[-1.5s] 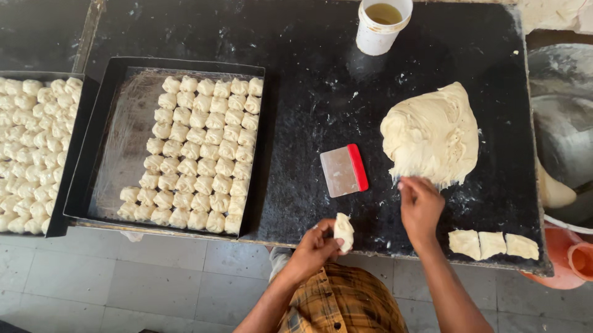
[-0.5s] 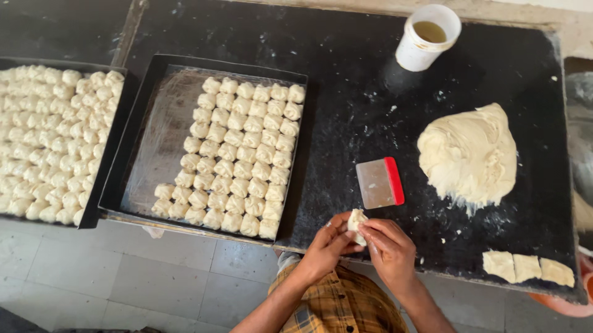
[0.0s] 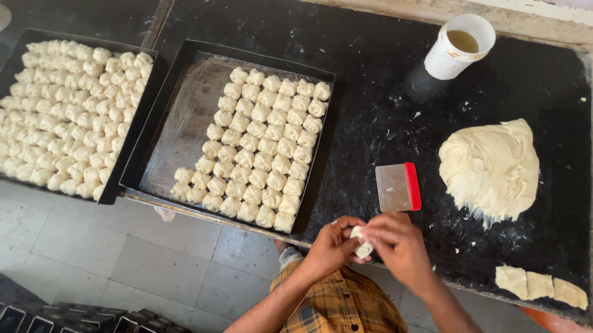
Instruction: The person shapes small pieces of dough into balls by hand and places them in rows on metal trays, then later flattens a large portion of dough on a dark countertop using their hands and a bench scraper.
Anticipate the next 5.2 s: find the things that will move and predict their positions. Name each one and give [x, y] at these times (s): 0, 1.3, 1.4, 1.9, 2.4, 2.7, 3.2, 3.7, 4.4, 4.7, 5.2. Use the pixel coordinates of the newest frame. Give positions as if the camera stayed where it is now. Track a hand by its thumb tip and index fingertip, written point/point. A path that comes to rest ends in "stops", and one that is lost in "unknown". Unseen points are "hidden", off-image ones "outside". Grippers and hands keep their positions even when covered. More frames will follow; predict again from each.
small dough piece: [361, 242] [214, 153] [209, 162] [152, 158] stops
small dough piece: [511, 280] [511, 280] [511, 280] [511, 280] [435, 264] [427, 270] [436, 268] [419, 253] [327, 228] [310, 231] [289, 167]
left hand: [362, 239]/[367, 226] [207, 218]/[211, 209] [203, 223]/[208, 214] [224, 207]/[234, 205] [339, 241]/[347, 244] [406, 270]/[407, 256] [435, 264]/[438, 262] [405, 265]/[422, 248] [328, 224]/[342, 217] [320, 235]/[333, 220] [268, 211]/[279, 191]
right hand: [365, 238]/[361, 225] [217, 158]/[211, 144] [208, 164]/[204, 153] [328, 181]/[330, 172] [443, 266]/[443, 248] [428, 275]/[439, 253] [440, 261]/[439, 251] [420, 257]/[422, 223] [328, 248]/[331, 223] [322, 232]/[322, 194] [313, 177]/[305, 166]

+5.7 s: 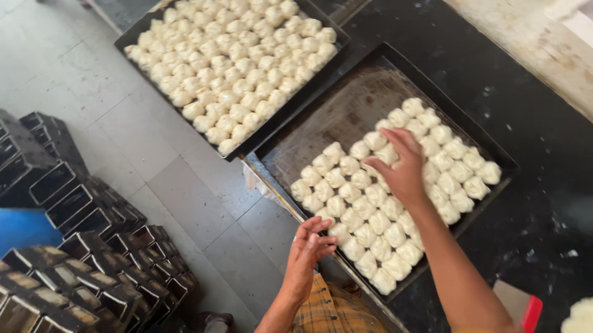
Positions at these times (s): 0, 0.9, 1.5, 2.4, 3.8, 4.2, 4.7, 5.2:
small dough piece: hidden outside outside [472, 307] [417, 288] [433, 291] [432, 287] [392, 244]
left hand: [313, 231]/[319, 218] [413, 306]/[416, 311] outside [474, 309]/[474, 298] [409, 294]/[428, 287] [431, 302]/[444, 269] [421, 280]/[428, 271] [374, 228]/[387, 217]
right hand: [365, 160]/[380, 133] outside outside [546, 307]/[545, 303] [428, 299]/[443, 262] [438, 285]/[438, 276] [427, 301]/[439, 282] [400, 253]/[392, 228]

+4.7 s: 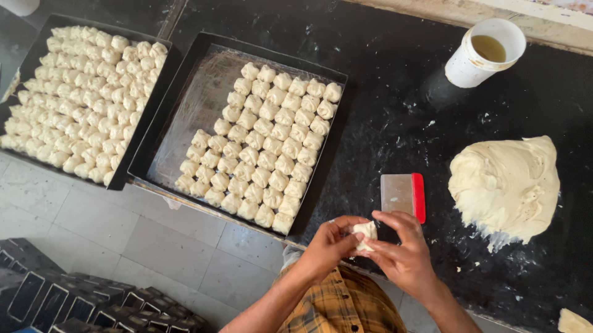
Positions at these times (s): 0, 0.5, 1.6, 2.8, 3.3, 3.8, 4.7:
small dough piece: [365, 235] [323, 209] [209, 118] stops
small dough piece: [574, 322] hidden hidden [412, 253] [398, 244] [409, 234] [342, 214]
left hand: [359, 233]/[366, 224] [293, 198]/[313, 186] [236, 190]/[245, 182] [435, 254]/[437, 250] [415, 243]/[414, 228] [414, 238]/[422, 224] [330, 211]/[347, 202]
right hand: [364, 250]/[364, 227] [332, 214]/[325, 195] [392, 187]/[397, 177] [504, 243]/[507, 236] [492, 227]/[491, 224] [428, 245]/[430, 235] [342, 208]/[353, 184]

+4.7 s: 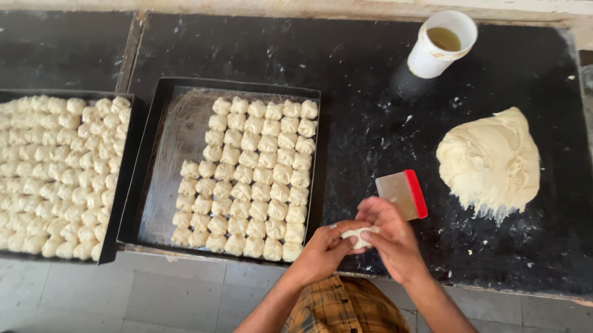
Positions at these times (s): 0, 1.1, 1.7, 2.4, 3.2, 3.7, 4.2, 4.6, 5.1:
small dough piece: [359, 236] [317, 238] [220, 144] [216, 136] [216, 136] [216, 136] [216, 136] [216, 136] hidden
large lump of dough: [489, 162] [489, 162] [489, 162] [489, 162] [549, 194] [570, 195] [360, 222] [81, 229] outside
left hand: [354, 239]/[367, 226] [318, 238]/[325, 226] [220, 251]/[216, 236] [362, 202]/[369, 194] [542, 201]/[507, 180] [573, 199]/[556, 183] [359, 235]/[337, 196] [36, 252]/[33, 211] outside
right hand: [366, 234]/[368, 206] [324, 233]/[309, 208] [223, 149]/[218, 138] [515, 153]/[521, 139] [555, 206]/[539, 183] [555, 174]/[540, 161] [364, 185]/[354, 172] [141, 183]/[146, 167] outside

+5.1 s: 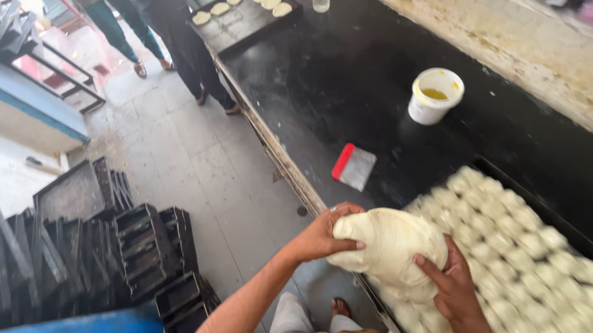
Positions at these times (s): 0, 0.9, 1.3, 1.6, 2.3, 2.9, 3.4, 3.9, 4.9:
large lump of dough: [391, 250] [309, 52] [315, 48] [304, 36] [309, 34] [309, 34] [309, 34] [318, 60] [311, 48]
left hand: [363, 248]/[366, 220] [306, 94]/[316, 70] [296, 85]/[308, 63] [292, 89]/[307, 68] [290, 67]/[297, 66] [302, 41]/[328, 55] [308, 57]/[326, 64] [322, 74]/[330, 62] [289, 92]/[299, 80]
right hand: [416, 256]/[422, 232] [309, 83]/[324, 68] [317, 74]/[339, 66] [307, 68]/[329, 55] [412, 91]/[439, 97] [382, 53]/[364, 62] [320, 53]/[336, 60] [326, 89]/[341, 84] [283, 59]/[302, 54]

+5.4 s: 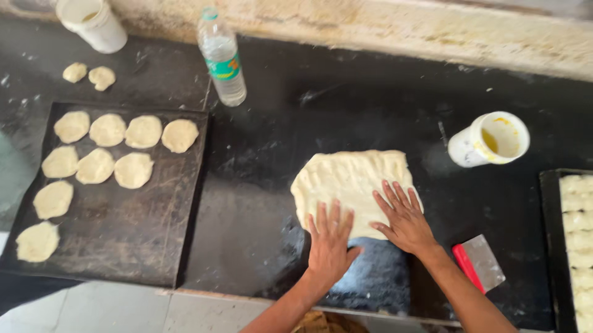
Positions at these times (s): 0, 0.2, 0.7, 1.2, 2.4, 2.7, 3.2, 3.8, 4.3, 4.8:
large lump of dough: [355, 193] [357, 195] [360, 202] [354, 201] [354, 204] [354, 199] [356, 198] [359, 204] stops
left hand: [363, 244]/[351, 207] [372, 243]/[369, 207] [379, 275]/[365, 234] [360, 263]/[347, 225] [341, 274]/[324, 236] [345, 262]/[324, 231] [369, 186]/[348, 161] [357, 252]/[339, 223] [356, 265]/[339, 229] [353, 264]/[336, 227]
right hand: [370, 218]/[373, 184] [379, 237]/[381, 197] [369, 249]/[369, 208] [358, 195]/[366, 159] [289, 244]/[298, 201] [339, 200]/[347, 165] [375, 193]/[379, 165] [355, 263]/[356, 213] [348, 276]/[351, 218] [351, 283]/[352, 219]

